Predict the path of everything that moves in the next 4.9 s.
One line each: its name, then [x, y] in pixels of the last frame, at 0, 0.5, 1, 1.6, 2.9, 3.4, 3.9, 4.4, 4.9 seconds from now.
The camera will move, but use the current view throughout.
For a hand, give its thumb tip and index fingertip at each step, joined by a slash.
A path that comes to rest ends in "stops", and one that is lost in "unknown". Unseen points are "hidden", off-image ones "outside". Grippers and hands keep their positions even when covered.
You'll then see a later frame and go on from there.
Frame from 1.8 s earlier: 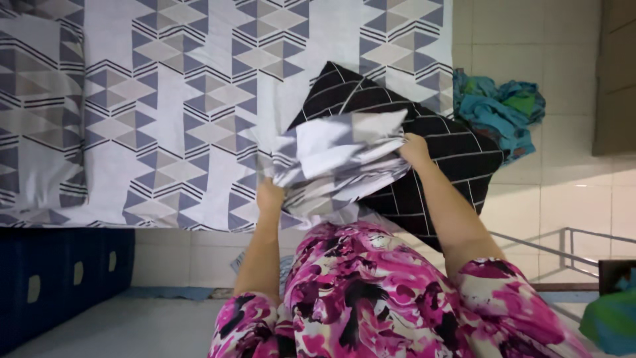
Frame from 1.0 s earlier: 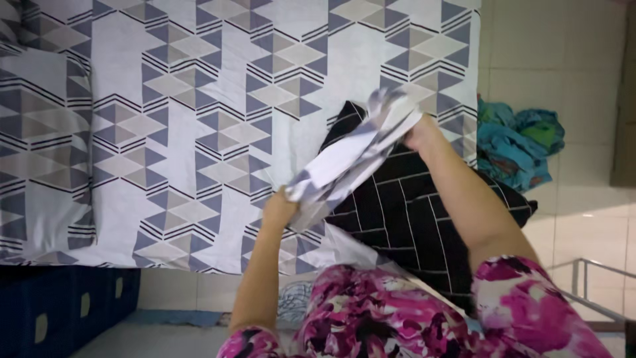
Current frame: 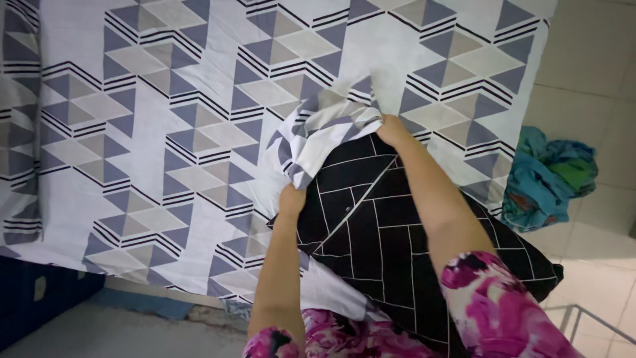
white and grey geometric pillowcase: [320, 127] [322, 146] [325, 152] [331, 152] [342, 164] [362, 193] [339, 158] [324, 140] [348, 109]
black pillow with white lines: [397, 231] [397, 231] [397, 231] [397, 231] [459, 254] [442, 240] [425, 226] [398, 215] [367, 211]
left hand: [303, 182]/[298, 184] [298, 195]/[300, 200] [279, 210]/[286, 206] [283, 206]/[280, 201] [312, 215]/[306, 204] [364, 233]/[367, 223] [336, 218]/[328, 208] [325, 207]/[302, 197] [298, 175]/[284, 165]
right hand: [369, 119]/[374, 118] [391, 153]/[398, 156] [387, 144]/[391, 145] [388, 153]/[388, 145] [386, 229]/[406, 194] [346, 224]/[351, 193] [343, 213]/[338, 187] [445, 183]/[459, 181] [438, 214]/[429, 214]

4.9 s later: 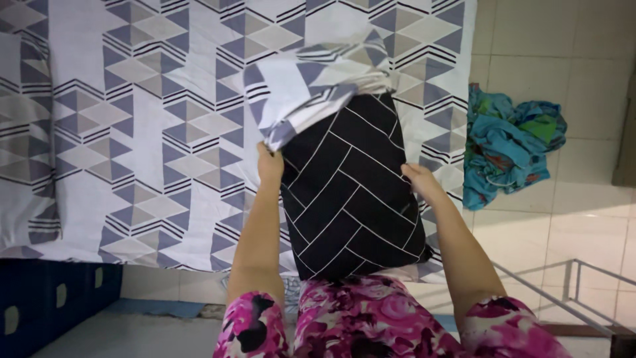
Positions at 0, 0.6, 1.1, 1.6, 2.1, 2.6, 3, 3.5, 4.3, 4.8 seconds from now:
white and grey geometric pillowcase: [313, 85] [335, 86] [338, 94] [348, 91] [350, 106] [358, 116] [352, 122] [354, 131] [353, 127] [353, 133]
black pillow with white lines: [350, 184] [355, 184] [354, 199] [359, 192] [350, 204] [356, 212] [356, 216] [361, 234] [352, 229] [355, 231]
left hand: [278, 148]/[265, 141] [326, 124]/[324, 113] [329, 140]/[324, 118] [336, 141]/[337, 131] [290, 131]/[283, 125] [296, 146]/[295, 141] [294, 164]/[290, 154] [324, 194]/[322, 186] [295, 175]/[289, 165] [292, 175]/[294, 169]
right hand: [404, 166]/[398, 169] [395, 164]/[404, 166] [364, 129]/[373, 126] [415, 106]/[415, 96] [408, 147]/[400, 151] [422, 175]/[423, 163] [405, 149]/[409, 140] [404, 190]/[406, 179] [396, 179]/[402, 169] [414, 168]/[412, 169]

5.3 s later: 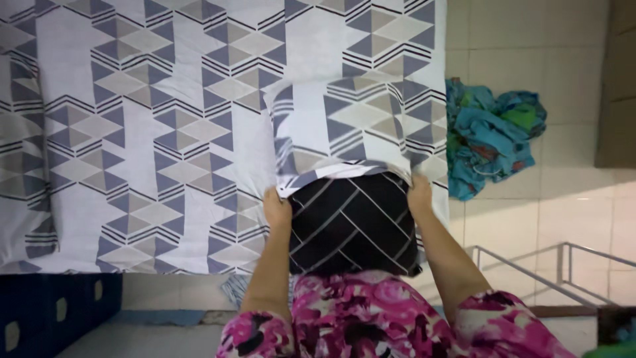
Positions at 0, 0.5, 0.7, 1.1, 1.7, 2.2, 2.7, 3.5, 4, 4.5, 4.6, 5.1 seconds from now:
white and grey geometric pillowcase: [338, 129] [342, 147] [342, 151] [341, 150] [342, 141] [340, 148] [342, 107] [318, 94] [307, 68] [310, 87] stops
black pillow with white lines: [350, 219] [355, 240] [356, 246] [350, 249] [354, 237] [352, 242] [348, 198] [356, 195] [361, 187] [365, 172] [365, 172] [358, 177]
left hand: [282, 198]/[276, 186] [309, 217]/[308, 204] [318, 222]/[318, 210] [332, 232]/[333, 224] [288, 211]/[276, 200] [285, 212]/[292, 209] [260, 157]/[261, 150] [297, 157]/[306, 164] [424, 154]/[413, 150] [343, 180]/[337, 170] [332, 174]/[324, 168] [317, 166]/[321, 165]
right hand: [414, 180]/[410, 169] [397, 206]/[399, 203] [395, 213]/[395, 207] [371, 231]/[370, 221] [409, 199]/[408, 189] [405, 207]/[395, 211] [437, 155]/[435, 143] [369, 240]/[379, 194] [367, 205]/[384, 174] [384, 203]/[375, 206] [382, 195]/[378, 201] [370, 113]/[363, 115]

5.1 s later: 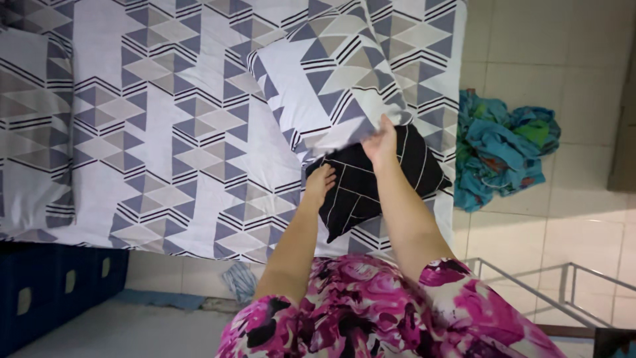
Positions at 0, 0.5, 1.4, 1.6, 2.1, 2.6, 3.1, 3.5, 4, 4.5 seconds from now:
white and grey geometric pillowcase: [330, 84] [328, 100] [328, 101] [330, 105] [330, 98] [328, 103] [329, 101] [329, 102] [323, 90] [313, 96]
black pillow with white lines: [366, 177] [371, 195] [344, 197] [330, 204] [345, 196] [343, 201] [342, 203] [345, 200] [321, 178] [310, 180]
left hand: [327, 162]/[330, 162] [302, 173]/[322, 168] [296, 182]/[288, 182] [282, 188]/[272, 183] [328, 170]/[326, 161] [334, 187]/[329, 181] [319, 181]/[313, 176] [332, 173]/[326, 165] [246, 158]/[243, 150] [252, 167]/[248, 164]
right hand: [382, 115]/[375, 116] [392, 148]/[379, 143] [396, 159]/[391, 155] [384, 176]/[379, 170] [377, 174]/[385, 166] [392, 164]/[396, 155] [384, 183]/[387, 174] [331, 210]/[317, 194] [334, 177]/[337, 169] [330, 183]/[329, 168]

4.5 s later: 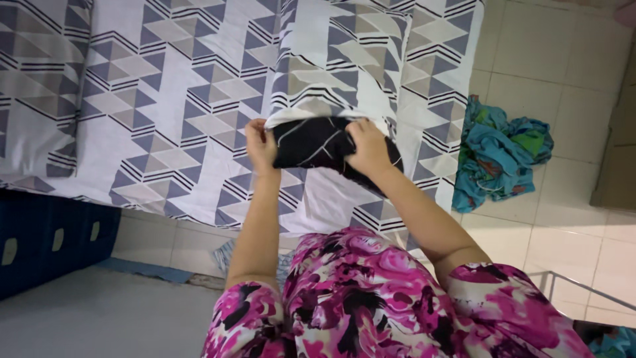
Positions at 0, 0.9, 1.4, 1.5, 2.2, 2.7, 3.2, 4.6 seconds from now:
white and grey geometric pillowcase: [338, 65] [338, 91] [339, 104] [339, 101] [344, 83] [355, 92] [349, 106] [348, 111]
black pillow with white lines: [328, 142] [332, 190] [342, 195] [343, 195] [351, 164] [354, 168] [365, 189] [400, 177]
left hand: [270, 128]/[266, 124] [295, 177]/[292, 170] [293, 193]/[282, 187] [296, 211]/[283, 207] [345, 158]/[349, 154] [351, 155]/[354, 151] [343, 179]/[349, 189] [271, 168]/[286, 158]
right hand: [347, 147]/[350, 130] [337, 173]/[344, 163] [398, 174]/[400, 168] [389, 169]/[390, 162] [410, 122]/[409, 116] [424, 153]/[430, 152] [414, 187]/[418, 182] [355, 150]/[345, 151]

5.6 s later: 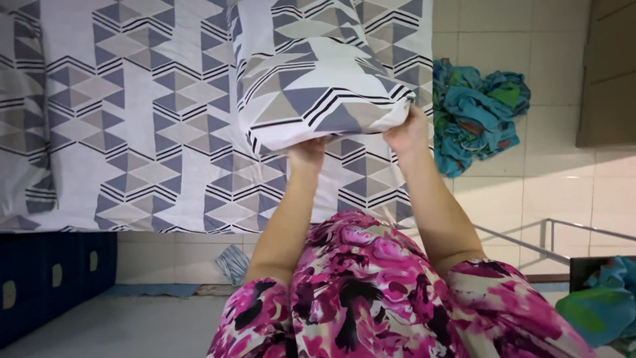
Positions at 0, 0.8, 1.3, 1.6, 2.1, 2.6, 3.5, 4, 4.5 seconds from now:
white and grey geometric pillowcase: [316, 80] [313, 77] [304, 80] [293, 81] [304, 86] [310, 96] [281, 55] [310, 79] [310, 72]
black pillow with white lines: hidden hidden hidden hidden hidden hidden hidden [377, 122] [356, 137]
left hand: [284, 130]/[299, 115] [332, 105]/[342, 98] [313, 110]/[326, 102] [301, 107]/[316, 97] [305, 131]/[322, 126] [251, 178]/[259, 166] [390, 87]/[370, 65] [324, 141]/[321, 130] [338, 135]/[337, 127]
right hand: [405, 99]/[394, 89] [395, 102]/[384, 95] [384, 88]/[364, 89] [358, 124]/[342, 120] [357, 116]/[354, 119] [376, 151]/[375, 127] [322, 151]/[320, 141] [377, 126]/[375, 132] [355, 126]/[351, 125]

